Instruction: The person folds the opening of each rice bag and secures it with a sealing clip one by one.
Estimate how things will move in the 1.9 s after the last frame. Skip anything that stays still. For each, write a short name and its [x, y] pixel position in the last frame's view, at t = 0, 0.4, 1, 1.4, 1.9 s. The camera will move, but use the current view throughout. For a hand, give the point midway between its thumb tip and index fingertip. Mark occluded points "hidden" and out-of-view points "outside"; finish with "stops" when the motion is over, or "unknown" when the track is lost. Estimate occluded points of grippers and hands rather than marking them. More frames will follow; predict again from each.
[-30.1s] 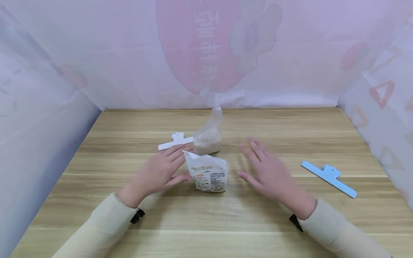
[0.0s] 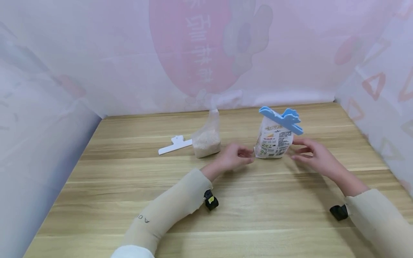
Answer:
left hand: [248, 156] [234, 167] [189, 167] [182, 158] [184, 148]
right hand: [284, 149] [284, 153] [269, 157] [249, 153] [228, 145]

